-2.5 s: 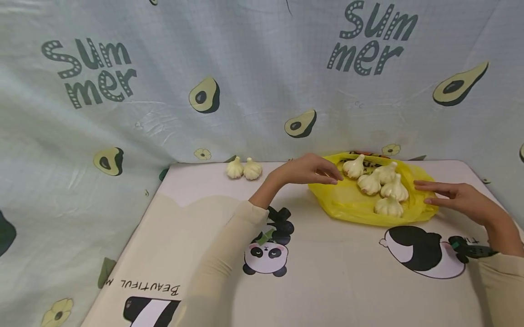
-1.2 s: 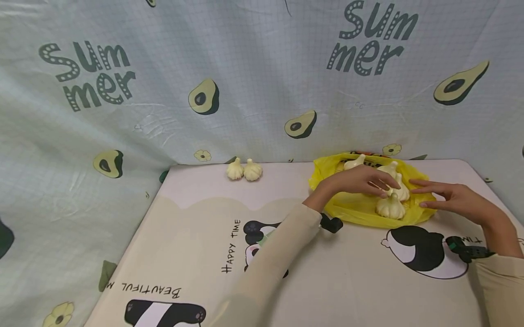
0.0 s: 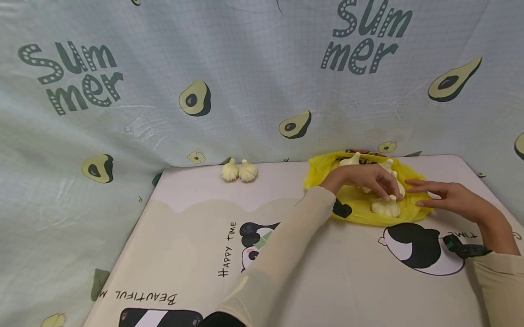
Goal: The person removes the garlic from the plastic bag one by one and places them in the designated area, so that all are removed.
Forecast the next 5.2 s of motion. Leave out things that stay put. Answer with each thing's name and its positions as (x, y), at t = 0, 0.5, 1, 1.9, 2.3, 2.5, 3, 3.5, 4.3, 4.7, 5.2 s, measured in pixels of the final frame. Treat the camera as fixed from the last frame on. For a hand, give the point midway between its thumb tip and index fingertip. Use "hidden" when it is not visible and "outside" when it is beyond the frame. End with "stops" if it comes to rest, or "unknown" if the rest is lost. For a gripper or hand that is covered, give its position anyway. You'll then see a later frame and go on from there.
white garlic bulb: (386, 208) (386, 210) (375, 210) (351, 204) (342, 203) (337, 202) (330, 202) (323, 202) (299, 199) (288, 197) (276, 188)
left hand: (392, 199) (391, 202) (380, 200) (354, 195) (344, 195) (340, 194) (333, 195) (326, 196) (303, 192) (292, 188) (279, 181)

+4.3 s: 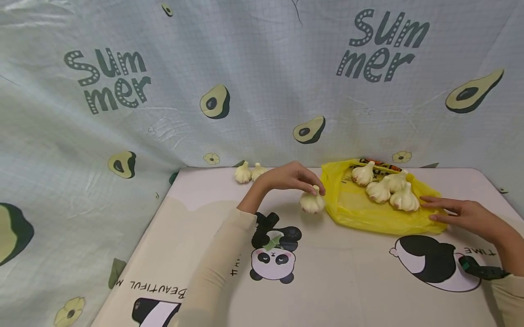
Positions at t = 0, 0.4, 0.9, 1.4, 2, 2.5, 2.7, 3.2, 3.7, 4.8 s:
white garlic bulb: (312, 202) (300, 199) (289, 190) (284, 190) (281, 182) stops
left hand: (316, 194) (304, 191) (292, 183) (286, 182) (283, 175) (282, 169) stops

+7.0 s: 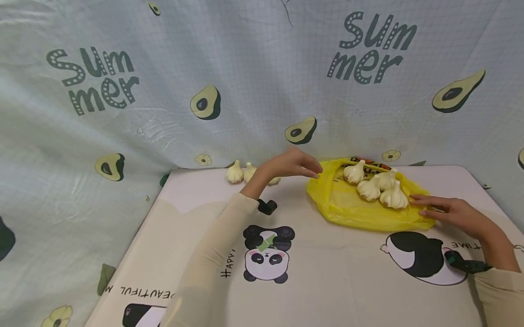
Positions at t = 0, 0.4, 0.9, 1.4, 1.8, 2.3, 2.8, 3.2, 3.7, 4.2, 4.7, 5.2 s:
white garlic bulb: (368, 189) (368, 189) (368, 189) (368, 189) (368, 189) (369, 192) (369, 194) (368, 199) (367, 199) (368, 198) (368, 208) (367, 208)
left hand: (316, 175) (334, 181) (352, 182) (364, 176) (372, 177) (376, 183) (375, 187) (372, 193) (371, 194) (372, 192) (374, 199) (374, 201)

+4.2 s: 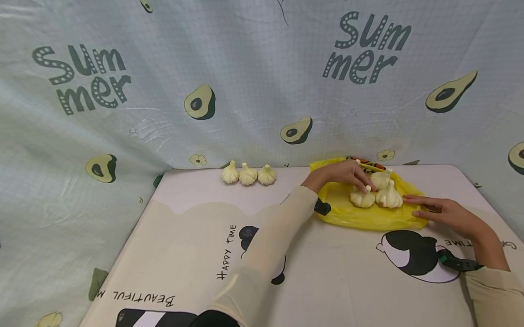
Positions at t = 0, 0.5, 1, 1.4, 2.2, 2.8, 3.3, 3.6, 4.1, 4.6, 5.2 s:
white garlic bulb: (363, 197) (363, 207) (362, 207) (361, 205) (350, 202) (347, 212) (341, 217) (332, 219) (319, 219) (307, 217) (297, 215)
left hand: (367, 191) (369, 198) (369, 200) (369, 198) (364, 196) (357, 205) (350, 210) (341, 211) (328, 212) (316, 209) (305, 206)

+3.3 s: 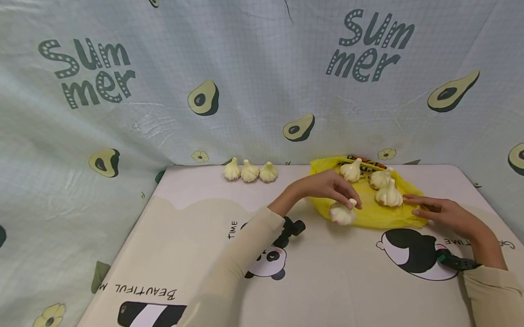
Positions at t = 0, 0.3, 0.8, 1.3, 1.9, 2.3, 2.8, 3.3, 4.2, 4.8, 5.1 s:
white garlic bulb: (343, 213) (334, 216) (321, 215) (309, 213) (299, 211) (293, 207) (287, 205) (281, 204) (257, 202) (246, 202) (243, 202)
left hand: (352, 206) (343, 208) (330, 208) (318, 205) (307, 203) (301, 201) (294, 198) (285, 198) (259, 195) (248, 193) (245, 193)

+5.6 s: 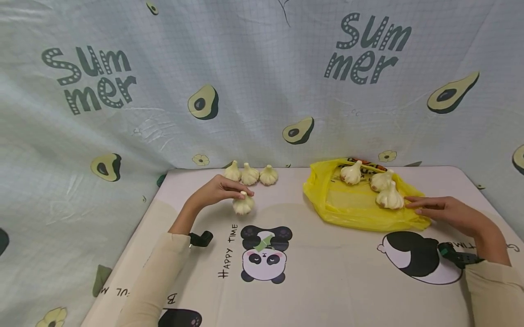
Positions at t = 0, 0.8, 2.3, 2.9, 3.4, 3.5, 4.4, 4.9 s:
white garlic bulb: (243, 204) (239, 200) (226, 190) stops
left hand: (244, 196) (240, 192) (224, 182) (225, 181) (225, 177) (227, 177) (257, 185) (281, 189)

